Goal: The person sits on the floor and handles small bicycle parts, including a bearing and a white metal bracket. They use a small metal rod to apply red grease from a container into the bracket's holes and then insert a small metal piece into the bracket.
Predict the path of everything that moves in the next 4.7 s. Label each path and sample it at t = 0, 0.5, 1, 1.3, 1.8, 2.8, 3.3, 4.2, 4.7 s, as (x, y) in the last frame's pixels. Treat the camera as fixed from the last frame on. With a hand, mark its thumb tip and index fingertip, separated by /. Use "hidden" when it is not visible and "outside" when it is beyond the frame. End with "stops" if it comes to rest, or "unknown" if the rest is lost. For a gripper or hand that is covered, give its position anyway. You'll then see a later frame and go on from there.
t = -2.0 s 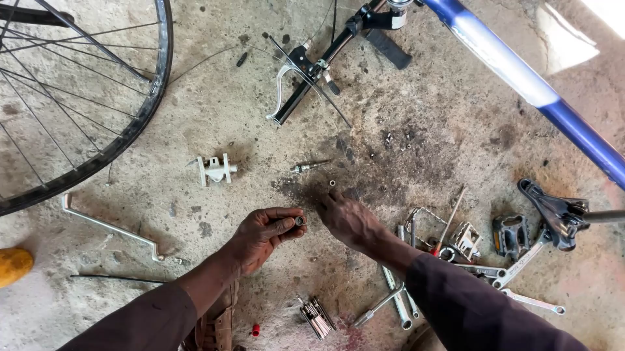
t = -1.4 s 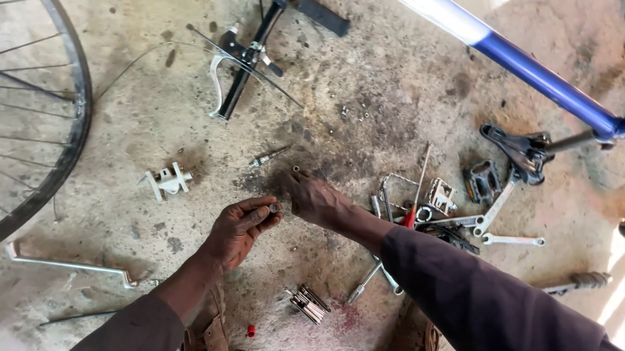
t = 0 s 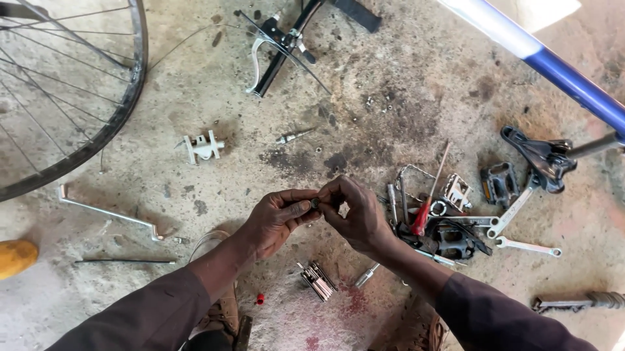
small round metal bearing cup: (314, 204) (287, 201) (287, 203) (291, 202) stops
left hand: (308, 204)/(315, 193) (278, 202)/(287, 191) (278, 203)/(287, 194) (283, 202)/(292, 193) (290, 203)/(297, 191) (284, 201)/(293, 191) stops
right hand: (323, 203)/(323, 196) (330, 179)/(329, 175) (327, 178)/(334, 177) (332, 174)/(335, 174) (300, 205)/(303, 201) (331, 181)/(331, 181) (328, 179)/(327, 169) (308, 187)/(310, 185) (320, 162)/(323, 163)

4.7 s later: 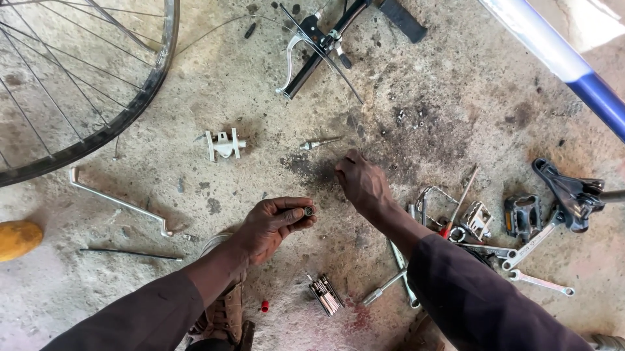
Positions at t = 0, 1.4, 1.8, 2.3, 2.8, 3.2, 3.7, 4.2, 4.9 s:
right hand: (337, 172)/(339, 173) (312, 208)/(318, 208) (321, 211)/(322, 209) (337, 187)/(337, 182) (340, 185)/(344, 184) (338, 185)/(345, 184) (316, 216)/(316, 210) (353, 187)/(351, 181) (339, 185)/(347, 182)

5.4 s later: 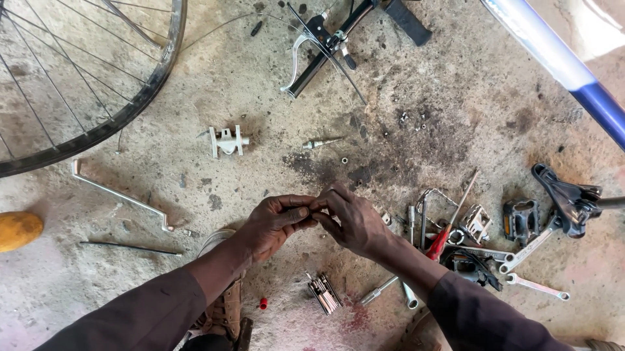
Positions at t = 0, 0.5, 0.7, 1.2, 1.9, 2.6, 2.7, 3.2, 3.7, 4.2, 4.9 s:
right hand: (315, 214)/(319, 208) (345, 184)/(345, 183) (335, 185)/(336, 185) (335, 185)/(340, 174) (317, 208)/(318, 206) (343, 190)/(343, 190) (341, 191)/(341, 190) (336, 191)/(341, 187) (347, 182)/(346, 181) (343, 191)/(344, 193) (336, 193)/(339, 191)

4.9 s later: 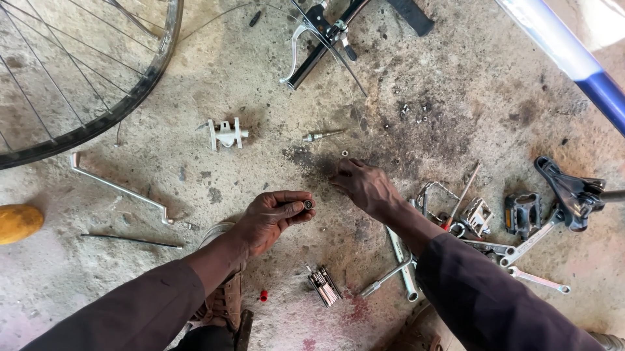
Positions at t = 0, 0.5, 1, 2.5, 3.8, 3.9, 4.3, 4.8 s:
right hand: (337, 185)/(339, 184) (334, 186)/(337, 179) (335, 177)/(338, 176) (338, 186)/(341, 187) (317, 194)/(322, 188) (332, 182)/(337, 182) (338, 185)/(339, 183) (332, 186)/(337, 179)

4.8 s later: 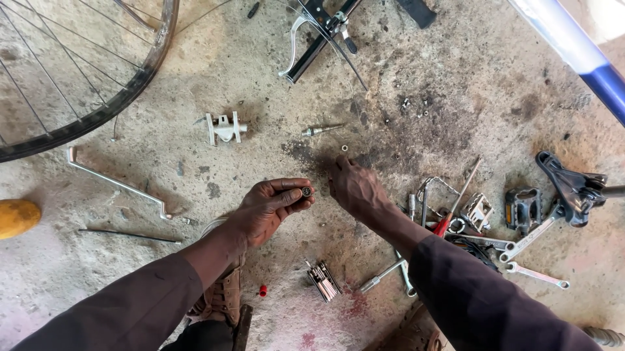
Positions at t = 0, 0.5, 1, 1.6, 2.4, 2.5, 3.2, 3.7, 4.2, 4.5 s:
small round metal bearing cup: (306, 191) (308, 193) (307, 193) (304, 191) (304, 192) (304, 193) (305, 192) (312, 206) (313, 214) (309, 213)
left hand: (298, 191)/(307, 182) (299, 193)/(308, 183) (299, 194)/(307, 183) (296, 192)/(304, 182) (295, 192)/(304, 182) (295, 193)/(304, 183) (295, 194)/(303, 183) (303, 204)/(314, 195) (305, 216)/(314, 203) (305, 216)/(312, 203)
right hand: (332, 182)/(336, 175) (337, 175)/(337, 171) (311, 190)/(312, 188) (335, 180)/(336, 178) (329, 176)/(333, 172) (329, 175)/(333, 172) (315, 188)/(317, 183) (316, 208)/(319, 205) (317, 211)/(321, 211) (308, 220)/(313, 210)

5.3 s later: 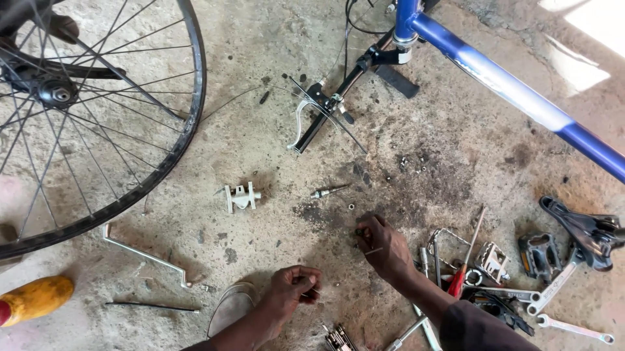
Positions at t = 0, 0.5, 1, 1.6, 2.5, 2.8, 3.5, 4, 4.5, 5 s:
white metal bracket: (241, 198) (241, 198) (241, 198) (241, 198) (241, 198) (241, 198) (241, 198) (248, 203) (240, 204) (242, 214)
black rag strip: (508, 305) (508, 305) (508, 305) (521, 325) outside outside (566, 334) stops
left hand: (315, 281)/(319, 278) (318, 299)/(325, 296) (309, 206)/(305, 189) (298, 201)/(296, 200) (358, 328)/(361, 338) outside (262, 231)/(265, 224) (243, 211)/(234, 187) (233, 203)/(227, 192) (240, 217)/(221, 201)
right hand: (357, 235)/(362, 227) (403, 244)/(408, 233) (475, 278)/(480, 277) (468, 301)/(475, 295) outside outside (522, 294)/(536, 283) (415, 329)/(407, 314) (414, 342)/(416, 340) (417, 326)/(414, 319)

